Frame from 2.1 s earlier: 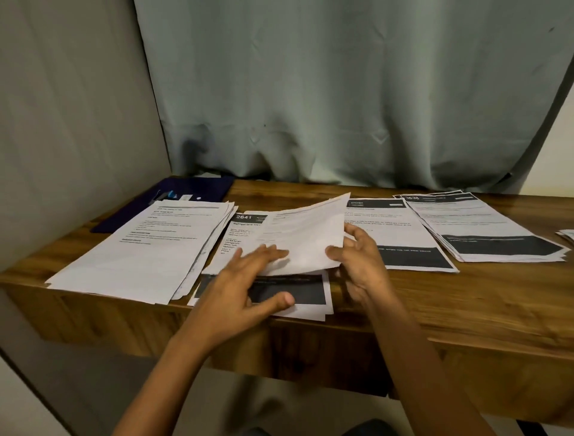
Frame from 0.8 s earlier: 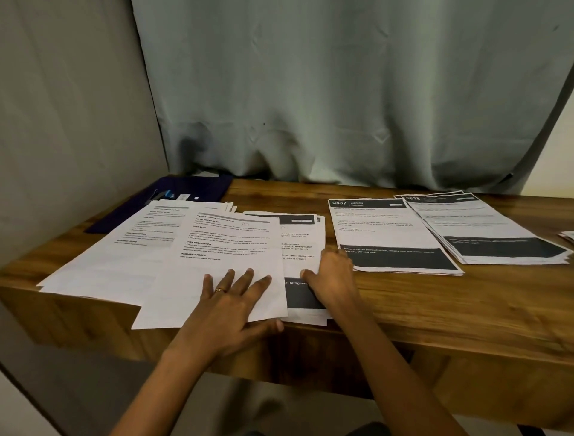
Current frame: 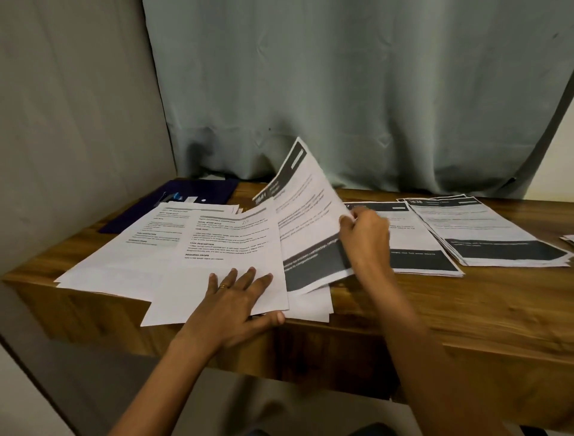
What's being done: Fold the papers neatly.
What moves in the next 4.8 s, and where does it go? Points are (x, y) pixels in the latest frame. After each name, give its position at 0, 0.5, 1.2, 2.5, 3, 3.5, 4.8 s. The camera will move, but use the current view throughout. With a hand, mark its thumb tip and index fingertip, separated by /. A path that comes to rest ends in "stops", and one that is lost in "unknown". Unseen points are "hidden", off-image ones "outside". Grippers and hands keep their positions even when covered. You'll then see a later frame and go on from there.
sheet with dark bands headed 2641: (303, 220) (291, 189) (237, 256) (228, 257) (224, 257) (196, 248) (217, 253)
white sheet with text paragraphs: (224, 261) (238, 275) hidden hidden hidden (245, 262) (254, 272)
white sheet with narrow dark header: (305, 304) (305, 304) (305, 304) (298, 258) (294, 260) (297, 261) (290, 260)
left hand: (281, 315)/(272, 268) (281, 298)/(243, 255) (281, 319)/(261, 278) (274, 309)/(269, 271) (245, 276)/(247, 294) (165, 263)/(170, 248) (231, 263)/(240, 253)
right hand: (345, 213)/(347, 214) (347, 198)/(348, 197) (280, 264)/(286, 251) (316, 261)/(322, 247) (318, 257)/(323, 250) (313, 258)/(315, 250) (316, 257)/(314, 248)

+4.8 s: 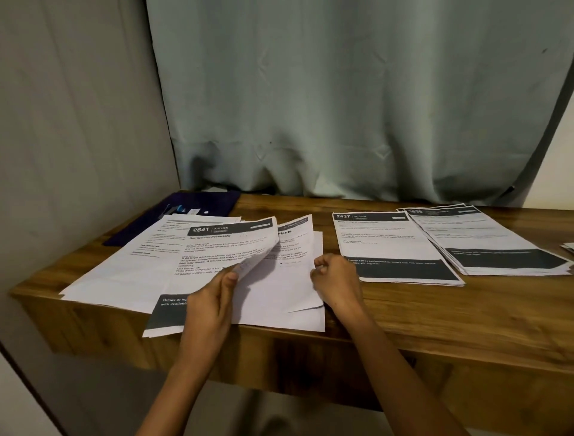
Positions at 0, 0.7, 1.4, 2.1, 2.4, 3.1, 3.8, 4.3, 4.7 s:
sheet with dark bands headed 2641: (220, 265) (243, 262) (234, 263) (237, 262) (240, 265) (231, 260) (254, 260) stops
white sheet with narrow dark header: (291, 271) (300, 265) (280, 239) (290, 248) (304, 254) hidden hidden hidden hidden
white sheet with a few text lines: hidden (298, 313) (298, 313) (294, 276) (321, 260) (366, 197) (303, 277) hidden hidden
left hand: (233, 275)/(241, 265) (269, 276)/(275, 276) (261, 286)/(254, 270) (259, 292)/(264, 264) (279, 301)/(277, 274) (247, 270)/(250, 286) (279, 276)/(280, 260) (295, 314)/(287, 282) (288, 303)/(284, 272)
right hand: (316, 267)/(315, 259) (305, 249)/(294, 257) (296, 278)/(312, 268) (308, 268)/(314, 258) (339, 244)/(339, 236) (420, 202)/(419, 194) (322, 260)/(319, 253) (307, 264)/(297, 269) (301, 256)/(292, 254)

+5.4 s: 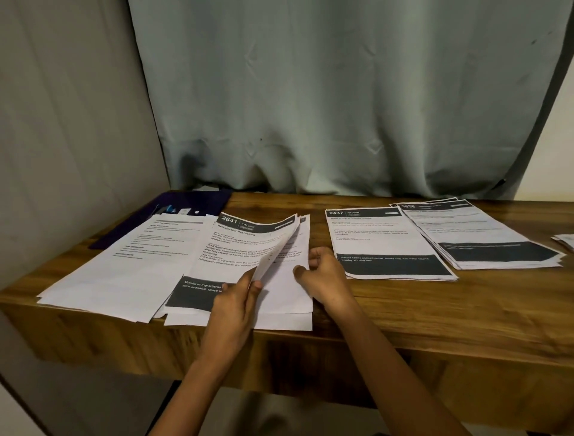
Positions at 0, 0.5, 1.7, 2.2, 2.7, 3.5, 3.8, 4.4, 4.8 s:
sheet with dark bands headed 2641: (235, 259) (232, 261) (245, 262) (231, 266) (218, 266) (215, 262) (215, 264) (210, 274) (211, 271)
sheet with photo and QR code: (287, 321) (287, 321) (342, 178) (372, 188) (357, 233) (349, 255) (350, 254) (353, 263) (355, 263)
left hand: (260, 283)/(259, 267) (265, 288)/(258, 270) (289, 311)/(279, 279) (290, 317)/(271, 294) (283, 316)/(273, 286) (306, 327)/(295, 291) (293, 316)/(290, 292) (284, 316)/(287, 309) (281, 309)/(280, 311)
right hand: (297, 265)/(306, 253) (287, 249)/(273, 255) (376, 193)/(382, 178) (411, 215)/(419, 205) (399, 234)/(405, 223) (391, 249)/(391, 234) (392, 251)/(391, 234) (396, 257)/(397, 238) (401, 258)/(400, 241)

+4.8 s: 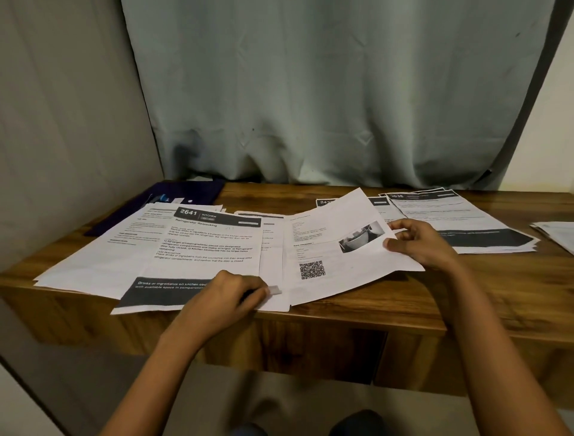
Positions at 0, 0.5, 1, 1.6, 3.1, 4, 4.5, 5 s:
sheet with dark bands headed 2641: (202, 253) (188, 253) (194, 252) (213, 254) (217, 259) (240, 257) (251, 260) (264, 263)
sheet with photo and QR code: (341, 247) (324, 247) (275, 255) (281, 258) (285, 226) hidden hidden hidden
left hand: (269, 289)/(268, 292) (220, 239)/(220, 240) (236, 244)/(238, 245) (274, 321)/(262, 264) (278, 314)/(263, 265) (242, 266)/(205, 251) (251, 267)/(208, 258) (250, 259)/(209, 247)
right hand: (384, 243)/(384, 226) (368, 242)/(370, 230) (304, 251)/(308, 243) (284, 261)/(297, 242) (266, 271)/(269, 235) (282, 274)/(291, 258) (287, 279)/(293, 252) (295, 274)/(305, 252)

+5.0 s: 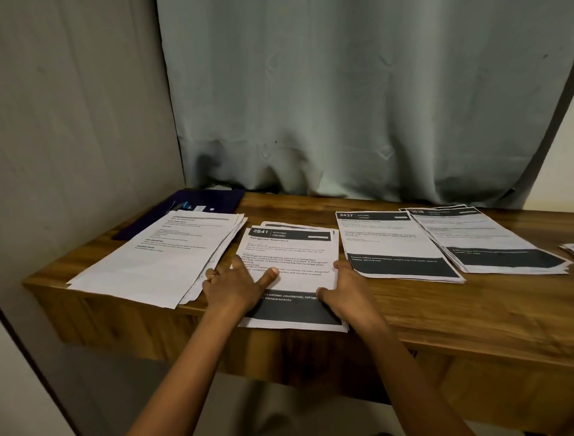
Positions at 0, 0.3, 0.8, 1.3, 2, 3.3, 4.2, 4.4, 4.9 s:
sheet with dark bands headed 2641: (289, 274) (284, 272) (291, 264) (290, 186) (291, 187) (293, 275) (298, 284) stops
left hand: (276, 269)/(234, 255) (275, 271)/(237, 253) (257, 263)/(237, 253) (256, 195)/(246, 184) (254, 164)/(240, 157) (252, 235)/(245, 222) (294, 218)/(299, 227) (285, 211)/(294, 227) (258, 205)/(285, 231)
right hand: (321, 286)/(330, 265) (309, 282)/(321, 265) (329, 269)/(328, 257) (335, 212)/(341, 197) (329, 190)/(342, 180) (331, 256)/(330, 252) (324, 224)/(322, 216) (327, 222)/(324, 219) (323, 237)/(326, 231)

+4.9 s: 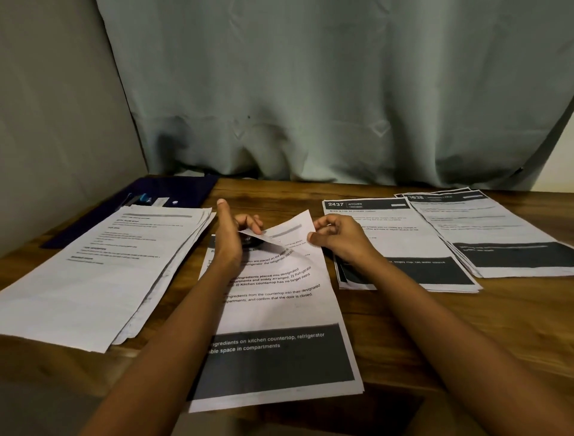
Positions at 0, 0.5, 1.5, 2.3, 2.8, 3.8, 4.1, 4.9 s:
left hand: (222, 201)/(258, 233) (234, 198)/(267, 210) (264, 241)/(273, 239) (270, 235)/(271, 210) (261, 215)/(275, 223) (264, 242)/(271, 219) (262, 227)/(266, 204) (258, 234)/(269, 240)
right hand: (306, 237)/(310, 229) (291, 249)/(287, 229) (302, 241)/(307, 221) (301, 217)/(292, 213) (287, 263)/(278, 248) (301, 240)/(301, 216) (293, 229)/(287, 213) (310, 236)/(312, 231)

